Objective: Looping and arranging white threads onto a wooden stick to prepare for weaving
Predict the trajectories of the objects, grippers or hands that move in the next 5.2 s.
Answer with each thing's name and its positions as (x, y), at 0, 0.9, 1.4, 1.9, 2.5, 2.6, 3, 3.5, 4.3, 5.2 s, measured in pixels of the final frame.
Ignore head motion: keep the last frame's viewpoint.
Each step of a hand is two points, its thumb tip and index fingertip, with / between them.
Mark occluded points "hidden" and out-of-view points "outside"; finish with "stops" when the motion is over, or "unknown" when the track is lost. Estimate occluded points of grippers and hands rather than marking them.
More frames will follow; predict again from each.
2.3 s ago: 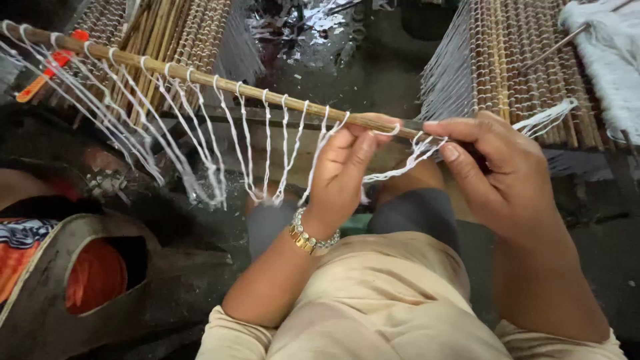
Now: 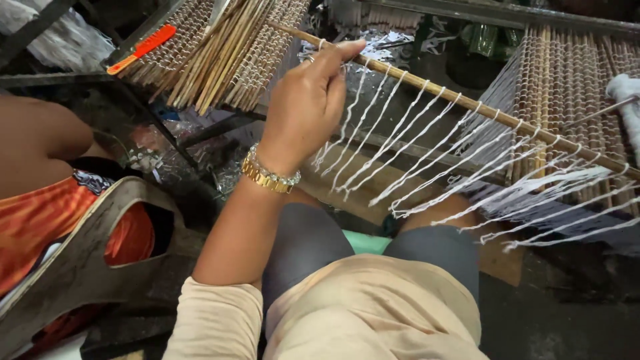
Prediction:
wooden stick with spaced white thread loops: (480, 108) (390, 60) (369, 49) (304, 50) (289, 52) hidden hidden hidden hidden hidden
wooden stick with a white thread bunch: (615, 106) (615, 106) (615, 106) (615, 106) (615, 106) (615, 106) (615, 106) (615, 106) (631, 108) (445, 191)
small bundle of white threads: (548, 186) (548, 186) (548, 186) (548, 186) (548, 186) (548, 186) (560, 176) (588, 180) (417, 229) (324, 149)
left hand: (336, 71)/(358, 40) (331, 227)/(336, 225) (330, 234)/(333, 232) (332, 235)/(335, 232) (326, 235)/(333, 230) (323, 233)/(332, 228) (327, 228)/(332, 226) (337, 222)/(343, 221) (394, 241)/(404, 237) (306, 123)/(302, 126)

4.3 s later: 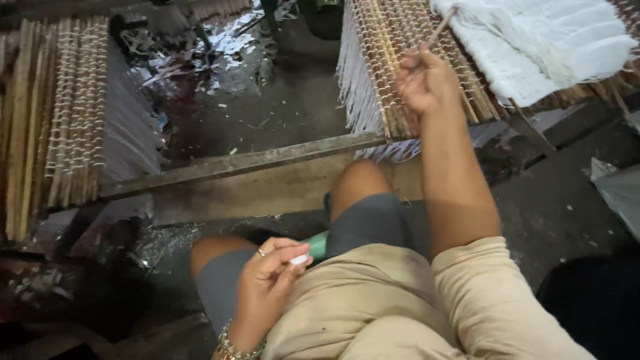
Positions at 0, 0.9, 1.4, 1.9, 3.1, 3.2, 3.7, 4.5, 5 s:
wooden stick with a white thread bunch: (445, 22) (349, 159) (339, 177) (331, 181) (270, 191) (243, 182) (236, 183) (259, 183) (257, 174)
small bundle of white threads: (299, 260) (182, 218) (162, 210) (192, 212) hidden hidden hidden hidden hidden
thick bunch of white threads: hidden (363, 213) (362, 211) (360, 210) (319, 228) (315, 233) (317, 228) (301, 228) (313, 236)
left hand: (302, 261)/(310, 250) (129, 200)/(128, 204) (128, 204)/(123, 196) (160, 210)/(197, 194) (299, 225)/(313, 220) (304, 228)/(305, 211) (314, 221)/(293, 196) (246, 211)/(264, 215) (269, 210)/(283, 217)
right hand: (420, 45)/(409, 52) (476, 186)/(468, 174) unknown

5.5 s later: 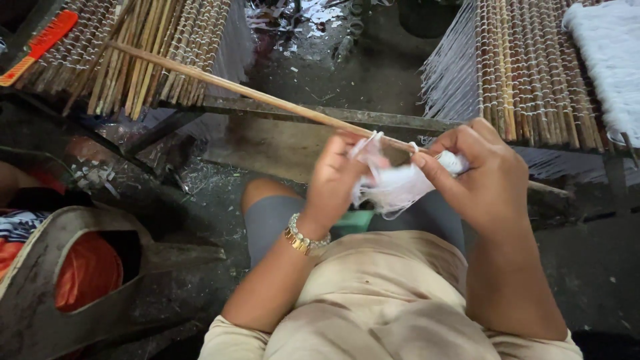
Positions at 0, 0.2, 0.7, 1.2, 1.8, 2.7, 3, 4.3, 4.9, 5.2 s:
wooden stick with a white thread bunch: (340, 125) (347, 128) (340, 130) (336, 141) (376, 144) (359, 124) (358, 127) (418, 109) (345, 139) (357, 132)
thick bunch of white threads: (408, 184) (418, 187) (411, 188) (413, 194) (420, 189) (420, 187) (406, 191) (470, 178) (416, 192) (419, 181)
left hand: (368, 154)/(367, 147) (405, 177)/(408, 173) (371, 155)/(379, 156) (389, 170)/(395, 171) (358, 159)/(361, 162) (337, 133)/(355, 151) (283, 116)/(295, 124) (375, 161)/(369, 162) (414, 174)/(422, 166) (390, 158)/(393, 158)
right hand: (418, 156)/(435, 160) (442, 141)/(429, 151) (424, 153)/(438, 159) (410, 158)/(446, 167) (428, 153)/(441, 155) (436, 141)/(452, 151) (423, 148)/(431, 145) (487, 120)/(497, 115) (430, 159)/(435, 155) (441, 157)/(446, 153)

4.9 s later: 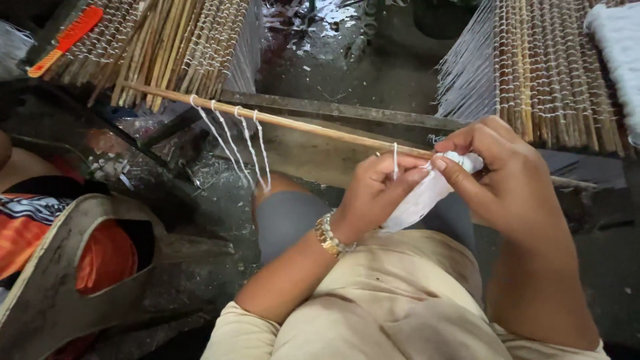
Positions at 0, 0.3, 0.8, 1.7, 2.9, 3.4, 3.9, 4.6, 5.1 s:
wooden stick with a white thread bunch: (355, 139) (368, 132) (348, 133) (377, 130) (432, 90) (472, 58) (429, 122) (412, 135) (359, 137)
thick bunch of white threads: (425, 193) (428, 182) (419, 192) (430, 188) (459, 170) (491, 151) (457, 194) (434, 190) (404, 189)
left hand: (423, 175)/(432, 167) (400, 158)/(403, 158) (391, 161)/(397, 174) (339, 132)/(350, 138) (305, 128)/(317, 155) (313, 175)/(312, 181) (294, 105)/(302, 74) (397, 163)/(408, 163) (379, 142)/(388, 137)
right hand: (440, 160)/(445, 156) (451, 158)/(457, 154) (436, 160)/(444, 158) (451, 152)/(447, 146) (493, 107)/(493, 103) (550, 83)/(546, 78) (493, 143)/(499, 130) (466, 161)/(461, 140) (436, 169)/(428, 153)

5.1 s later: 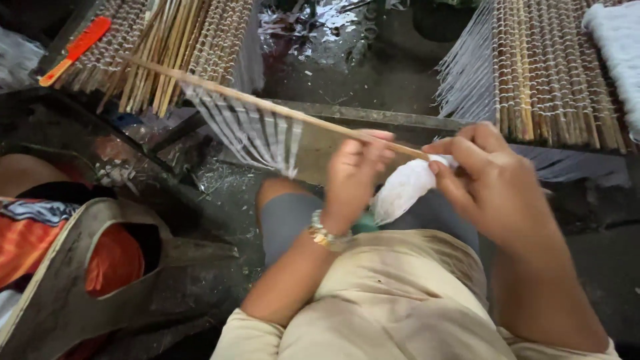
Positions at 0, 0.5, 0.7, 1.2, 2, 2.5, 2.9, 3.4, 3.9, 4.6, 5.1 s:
wooden stick with a white thread bunch: (360, 136) (328, 131) (322, 121) (311, 108) (301, 110) (305, 111) (309, 115) (313, 113) (339, 114) (407, 70) (419, 73)
thick bunch of white threads: (405, 187) (420, 191) (419, 195) (420, 190) (429, 195) (424, 199) (426, 200) (429, 196) (422, 188) (475, 184) (492, 176)
left hand: (380, 141)/(388, 137) (408, 164)/(416, 169) (387, 157)/(384, 159) (415, 167)/(421, 166) (422, 175)/(430, 171) (422, 174)/(425, 168) (388, 160)/(392, 143) (366, 145)/(368, 145) (307, 119)/(317, 128) (301, 161)/(315, 183) (251, 128)/(261, 113)
right hand: (436, 166)/(427, 151) (443, 163)/(450, 157) (446, 158)/(452, 156) (449, 150)/(444, 145) (456, 151)/(451, 157) (432, 165)/(449, 158) (444, 157)/(455, 152) (456, 159)/(440, 142) (449, 156)/(446, 140) (523, 101)/(519, 91) (546, 109)/(541, 101)

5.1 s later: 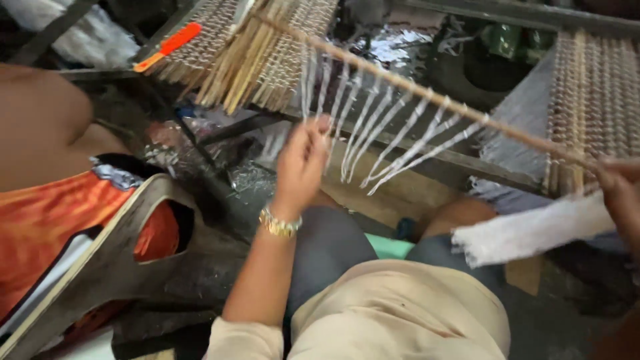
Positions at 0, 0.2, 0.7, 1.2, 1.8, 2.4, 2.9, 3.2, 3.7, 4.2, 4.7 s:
wooden stick with a white thread bunch: (475, 115) (474, 142) (451, 144) (360, 141) (339, 109) (339, 123) (342, 118) (337, 115) (344, 129) (347, 109) (387, 112)
thick bunch of white threads: (535, 227) (533, 238) (510, 226) (464, 216) (471, 212) (478, 223) (466, 226) (466, 222) (466, 220) (461, 220) (485, 203)
left hand: (318, 136)/(328, 124) (312, 106)/(315, 67) (454, 215)/(461, 212) (464, 203)/(470, 191) (471, 203)/(467, 194) (478, 208)/(475, 214) (443, 182)/(458, 188) (457, 186)/(468, 197) (400, 167)/(412, 170) (396, 150)/(404, 166) (379, 147)/(391, 176)
right hand: (605, 171)/(599, 163) (586, 190)/(586, 181) (566, 204)/(552, 176) (514, 195)/(506, 183) (495, 194)/(496, 179) (481, 194)/(504, 200) (501, 194)/(509, 194) (497, 192)/(505, 187) (499, 199)/(507, 203) (489, 191)/(495, 196) (525, 170)/(542, 171)

